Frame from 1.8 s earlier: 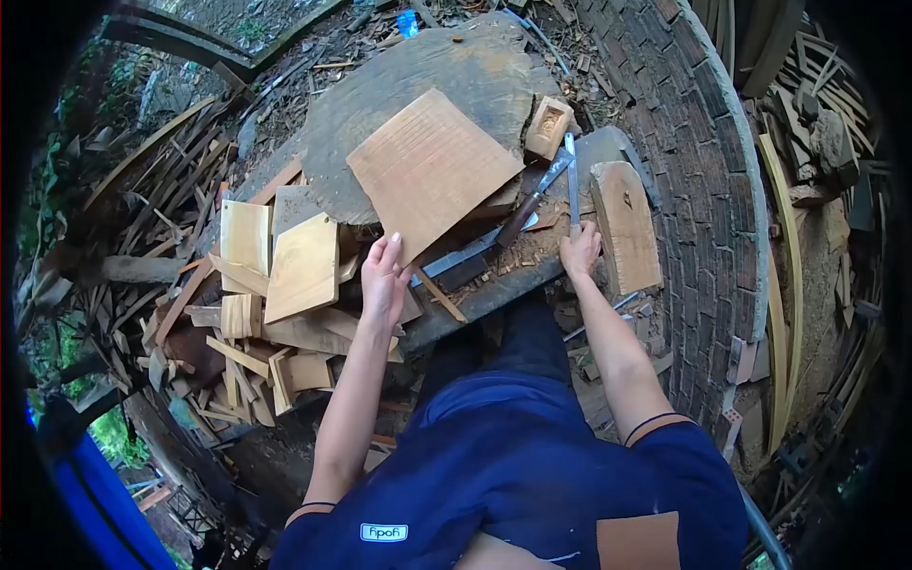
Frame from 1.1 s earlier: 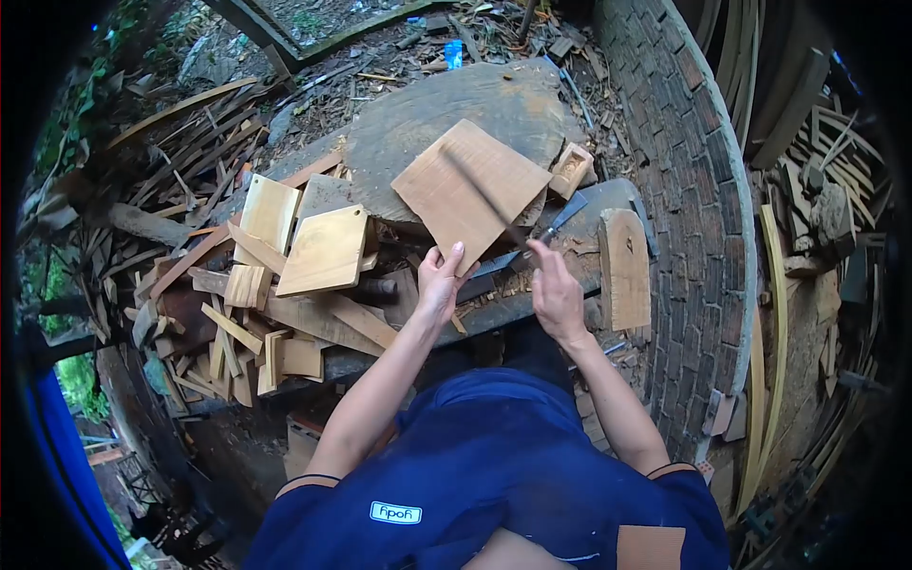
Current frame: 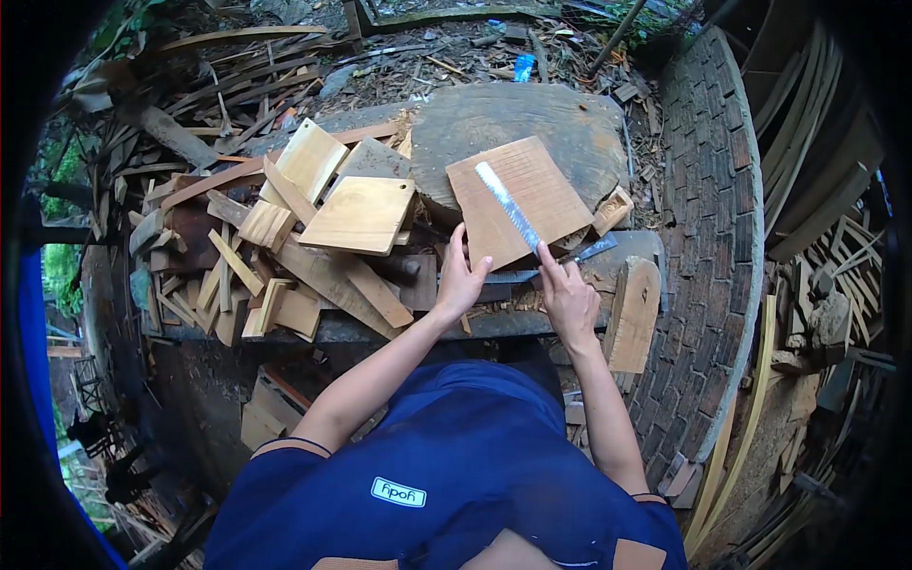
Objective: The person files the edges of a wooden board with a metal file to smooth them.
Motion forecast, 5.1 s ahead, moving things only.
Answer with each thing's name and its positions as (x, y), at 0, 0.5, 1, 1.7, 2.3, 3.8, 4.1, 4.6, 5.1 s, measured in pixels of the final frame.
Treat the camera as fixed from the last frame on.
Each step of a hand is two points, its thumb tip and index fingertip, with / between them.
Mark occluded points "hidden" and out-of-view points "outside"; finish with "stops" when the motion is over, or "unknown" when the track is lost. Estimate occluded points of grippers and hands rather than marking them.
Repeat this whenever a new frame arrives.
long flat metal file: (512, 209) (519, 191) (547, 162) (524, 202) (564, 156) (561, 170) (569, 159) (573, 162) (582, 147)
left hand: (491, 256)/(465, 223) (511, 258)/(483, 183) unknown
right hand: (543, 271)/(541, 244) (540, 253)/(540, 227) (558, 215)/(559, 192) (542, 267)/(542, 241) (573, 205)/(575, 182) (587, 225)/(584, 198) (587, 215)/(587, 190) (590, 215)/(591, 189) (597, 200)/(597, 177)

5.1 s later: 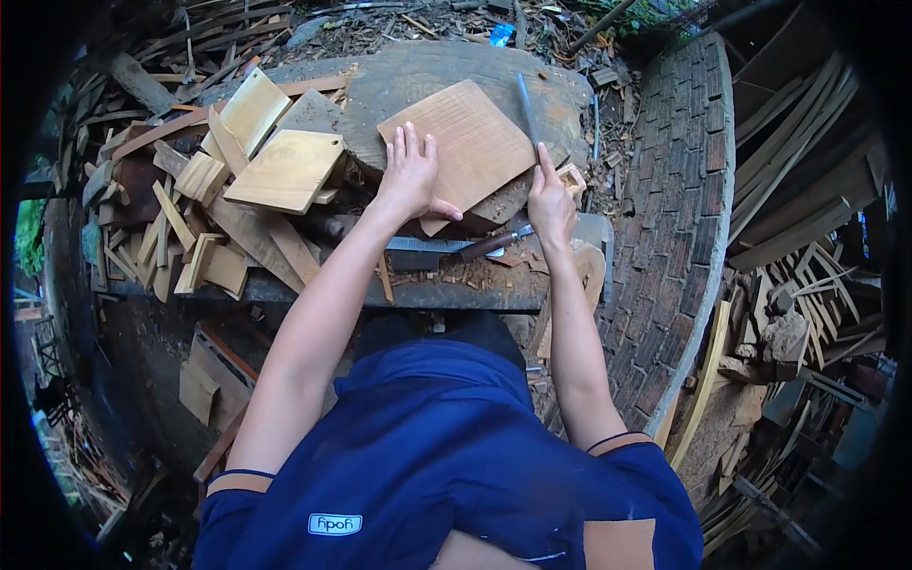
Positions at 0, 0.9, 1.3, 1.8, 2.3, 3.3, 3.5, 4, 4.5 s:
long flat metal file: (530, 115) (461, 133) (455, 145) (482, 126) (508, 115) (512, 136) (527, 115) (529, 120) (521, 126)
right hand: (538, 174)/(543, 149) (485, 193)/(485, 166) (487, 206)/(484, 177) (501, 184)/(502, 158) (518, 170)/(521, 145) (521, 195)/(525, 168) (536, 168)/(540, 146) (535, 173)/(541, 149) (523, 184)/(530, 164)

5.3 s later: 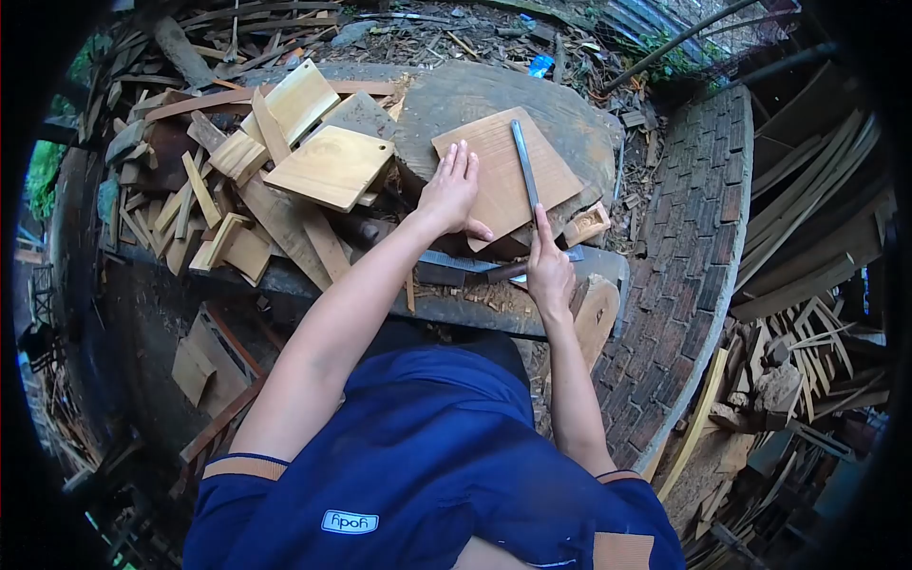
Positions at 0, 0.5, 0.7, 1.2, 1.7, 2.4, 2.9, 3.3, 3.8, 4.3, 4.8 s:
long flat metal file: (526, 168) (514, 172) (516, 169) (519, 155) (500, 166) (514, 152) (523, 156) (532, 150) (538, 154) (540, 164) (543, 171)
right hand: (542, 233)/(548, 208) (535, 241)/(536, 215) (543, 238)/(541, 209) (531, 230)/(529, 196) (522, 245)/(516, 205) (530, 224)/(526, 187) (535, 230)/(533, 192) (543, 220)/(542, 185) (548, 222)/(548, 189) (548, 235)/(550, 200) (552, 240)/(554, 204)

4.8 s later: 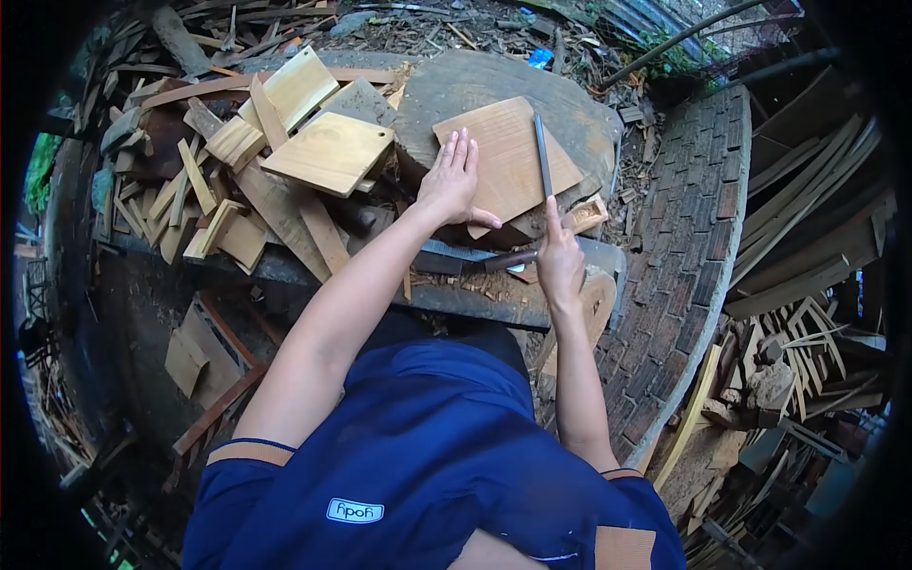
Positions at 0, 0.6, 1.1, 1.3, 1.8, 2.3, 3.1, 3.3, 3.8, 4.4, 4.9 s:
long flat metal file: (544, 160) (571, 140) (573, 141) (560, 153) (517, 155) (504, 142) (485, 157) (492, 148) (497, 164) (500, 167) (509, 147)
right hand: (552, 229)/(555, 193) (569, 203)/(574, 172) (572, 204)/(578, 170) (564, 223)/(568, 187) (537, 228)/(535, 193) (524, 212)/(521, 179) (516, 227)/(510, 193) (518, 218)/(511, 184) (517, 230)/(517, 202) (524, 239)/(518, 207) (530, 214)/(524, 186)

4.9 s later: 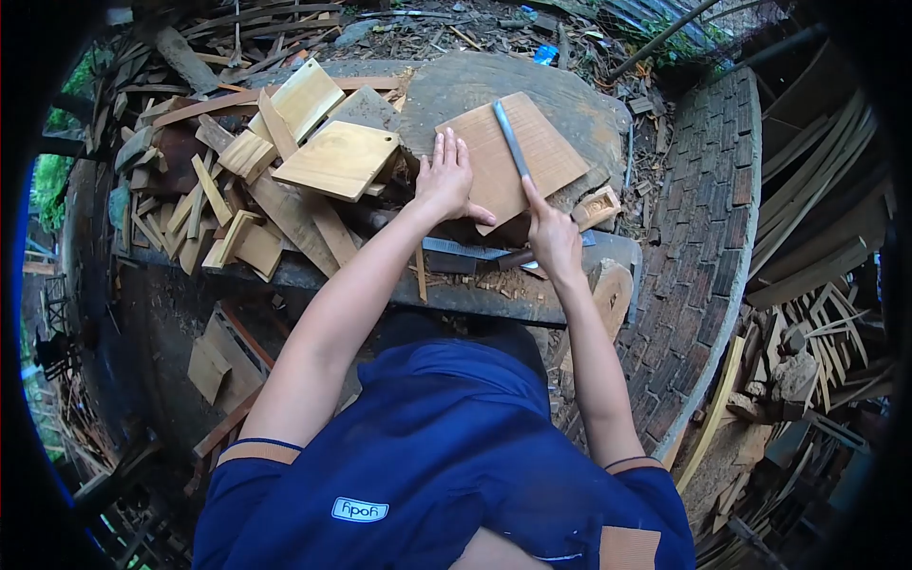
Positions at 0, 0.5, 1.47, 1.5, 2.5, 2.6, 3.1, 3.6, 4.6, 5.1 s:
long flat metal file: (512, 142) (522, 131) (534, 126) (532, 132) (536, 154) (542, 145) (563, 128) (571, 128) (570, 145) (574, 144)
right hand: (537, 208)/(529, 181) (542, 193)/(534, 165) (549, 191)/(544, 162) (549, 194)/(544, 165) (553, 227)/(547, 192) (560, 213)/(556, 178) (570, 188)/(569, 157) (578, 187)/(578, 154) (573, 216)/(572, 179) (579, 213)/(578, 175)

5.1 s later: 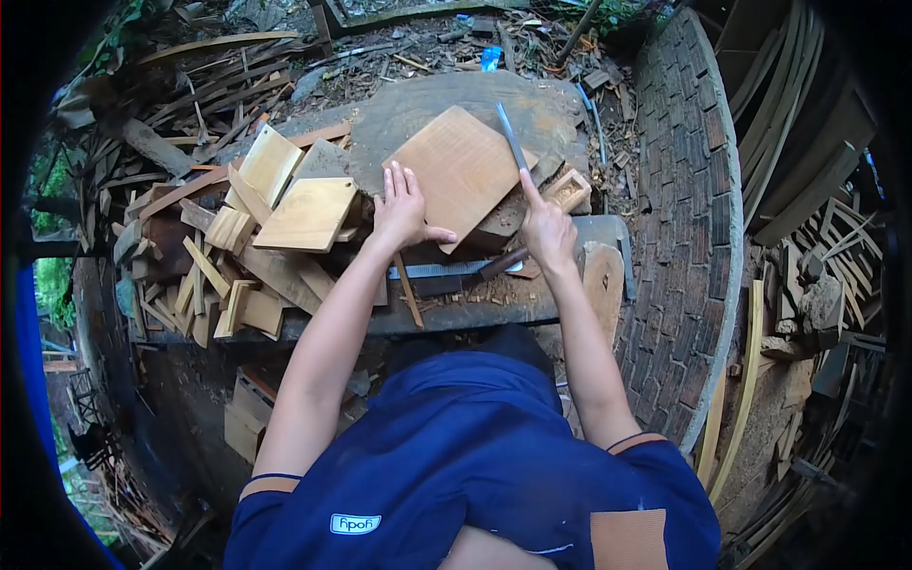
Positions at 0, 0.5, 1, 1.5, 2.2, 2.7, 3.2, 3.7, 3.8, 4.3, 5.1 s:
long flat metal file: (513, 141) (528, 129) (491, 132) (452, 154) (432, 176) (430, 177) (428, 179) (425, 178) (420, 199) (425, 202) (445, 175)
right hand: (537, 206)/(526, 170) (543, 187)/(536, 153) (520, 201)/(507, 165) (492, 215)/(473, 182) (478, 241)/(458, 206) (462, 248)/(449, 211) (456, 251)/(446, 213) (457, 250)/(444, 211) (455, 275)/(438, 235) (459, 278)/(444, 236) (470, 245)/(461, 207)

